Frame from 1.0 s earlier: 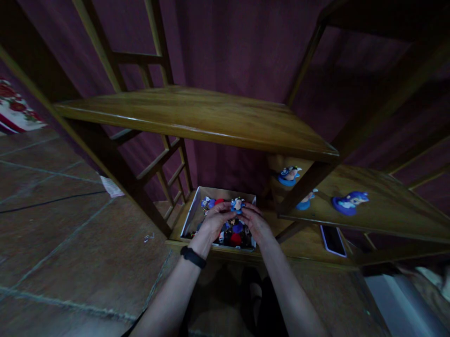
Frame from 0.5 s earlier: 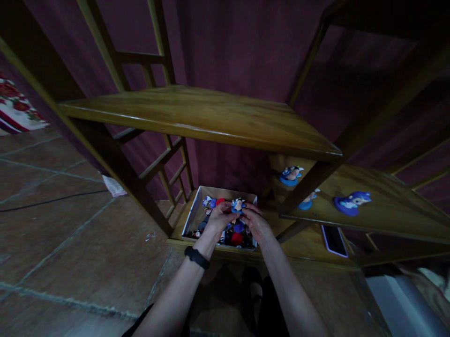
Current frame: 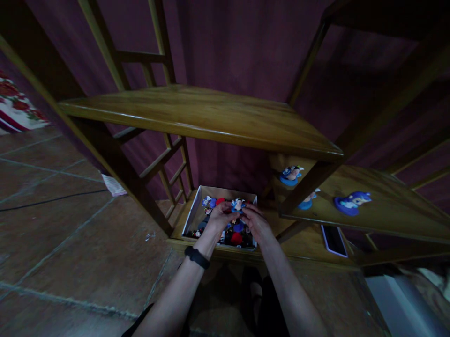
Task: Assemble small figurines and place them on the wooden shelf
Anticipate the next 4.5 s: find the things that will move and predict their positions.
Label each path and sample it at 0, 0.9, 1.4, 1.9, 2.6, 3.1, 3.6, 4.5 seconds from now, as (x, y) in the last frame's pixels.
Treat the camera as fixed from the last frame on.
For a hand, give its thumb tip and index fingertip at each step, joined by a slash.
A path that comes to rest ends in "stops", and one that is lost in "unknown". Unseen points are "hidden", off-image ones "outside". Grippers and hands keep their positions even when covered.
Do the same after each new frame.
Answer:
white and black figurine on blue base: (238, 205) (237, 206) (236, 206) (237, 206) (239, 209) (243, 209) (246, 211) (236, 208)

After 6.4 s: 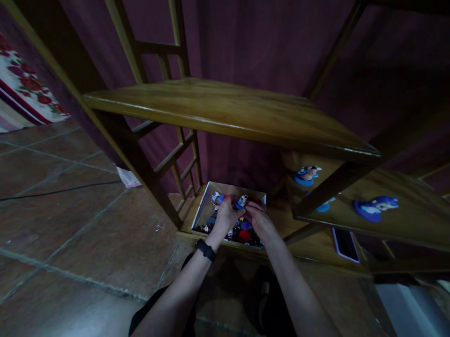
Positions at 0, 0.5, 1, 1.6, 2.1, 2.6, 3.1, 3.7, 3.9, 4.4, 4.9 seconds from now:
white and black figurine on blue base: (241, 202) (246, 204) (250, 207) (256, 210) (252, 209) (254, 204) (246, 213) (240, 263) (245, 267) (250, 276) (248, 279)
left hand: (243, 211)/(242, 203) (241, 213)/(245, 202) (241, 216)/(249, 208) (246, 221)/(256, 211) (253, 217)/(248, 206) (255, 214)/(250, 205) (249, 226)/(242, 214) (247, 280)/(238, 259) (249, 289)/(241, 265) (253, 290)/(245, 270) (254, 302)/(245, 278)
right hand: (246, 207)/(246, 203) (248, 210)/(248, 204) (248, 214)/(248, 206) (254, 217)/(255, 212) (258, 216)/(260, 211) (260, 214)/(260, 210) (254, 226)/(254, 218) (251, 276)/(248, 260) (254, 285)/(251, 265) (261, 300)/(257, 281) (262, 292)/(255, 274)

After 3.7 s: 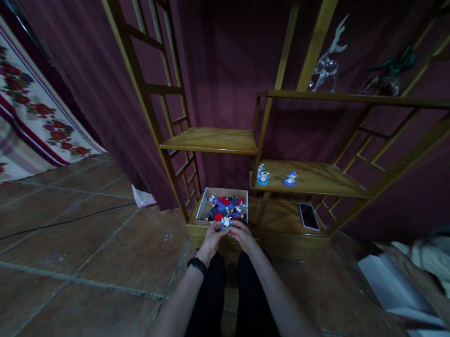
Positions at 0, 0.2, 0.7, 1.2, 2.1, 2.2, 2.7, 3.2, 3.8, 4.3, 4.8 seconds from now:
white and black figurine on blue base: (226, 223) (229, 223) (232, 227) stops
left hand: (230, 229)/(226, 223) (231, 232)/(228, 225) (234, 234)/(230, 228) (234, 238)/(230, 231) (231, 233)/(228, 231) (231, 233)/(228, 231) (232, 235)/(228, 230) (234, 238)/(229, 230) (234, 237)/(228, 230) (232, 235)/(229, 227) (230, 233)/(230, 225)
right hand: (232, 226)/(232, 222) (233, 229)/(233, 223) (236, 233)/(235, 228) (238, 231)/(236, 228) (237, 233)/(237, 229) (237, 233)/(237, 229) (236, 235)/(236, 229) (236, 235)/(236, 229) stops

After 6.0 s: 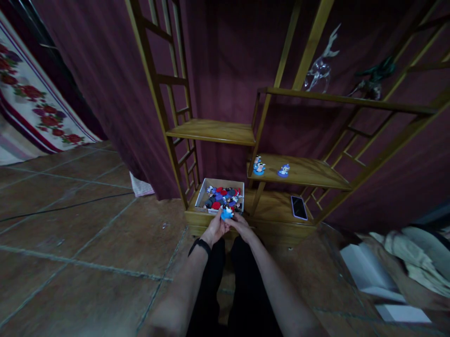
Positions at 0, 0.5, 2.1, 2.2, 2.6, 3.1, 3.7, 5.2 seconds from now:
white and black figurine on blue base: (227, 213) (226, 213) (231, 214) (232, 214) (255, 207) (334, 174) (334, 175) (337, 178)
left hand: (222, 211)/(230, 215) (222, 212)/(229, 213) (227, 212)/(233, 215) (228, 212)/(234, 216) (231, 212)/(235, 213) (232, 213)/(234, 211) stops
right hand: (227, 221)/(226, 215) (226, 220)/(230, 214) (229, 220)/(231, 212) (230, 220)/(232, 212) (255, 214)/(257, 204) (331, 179)/(333, 174) (334, 175)/(333, 165) (344, 169)/(339, 167)

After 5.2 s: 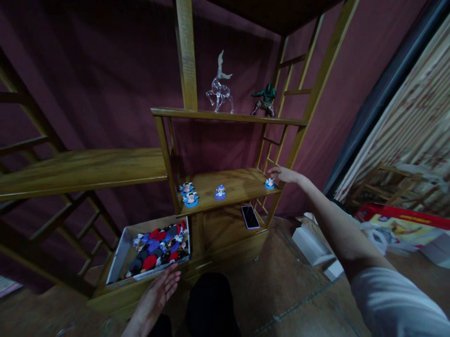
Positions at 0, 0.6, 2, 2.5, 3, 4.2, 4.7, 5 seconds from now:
left hand: (172, 273)/(175, 265) (165, 275)/(169, 267) (116, 245)/(117, 239) (114, 246)/(115, 240) (117, 245)/(118, 240) (129, 242)/(130, 237) stops
right hand: (271, 178)/(268, 175) (266, 172)/(263, 170) (163, 244)/(158, 235) (164, 243)/(157, 239) (162, 243)/(158, 240) (151, 248)/(145, 243) (176, 233)/(174, 229) (176, 235)/(174, 230)

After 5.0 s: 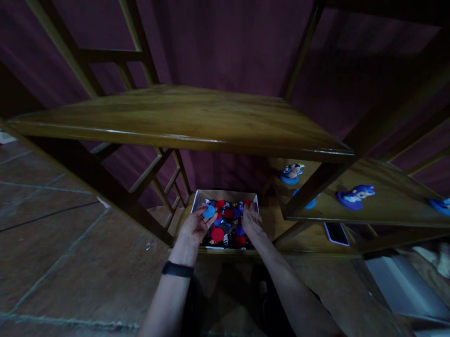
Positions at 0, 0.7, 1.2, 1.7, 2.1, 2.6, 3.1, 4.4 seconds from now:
round blue figurine base: (209, 212) (218, 212) (219, 214) (221, 212) (222, 214) (223, 219) stops
left hand: (208, 211)/(207, 205) (217, 212)/(217, 208) (219, 211)/(218, 210) (219, 209)/(218, 209) (220, 211)/(218, 212) (223, 215)/(220, 216) (221, 213)/(218, 213) (229, 220)/(225, 212)
right hand: (247, 215)/(243, 207) (228, 212)/(226, 207) (227, 212)/(225, 208) (228, 212)/(225, 207) (228, 212)/(225, 207) (228, 216)/(221, 213) (231, 213)/(229, 202) (232, 214)/(229, 212)

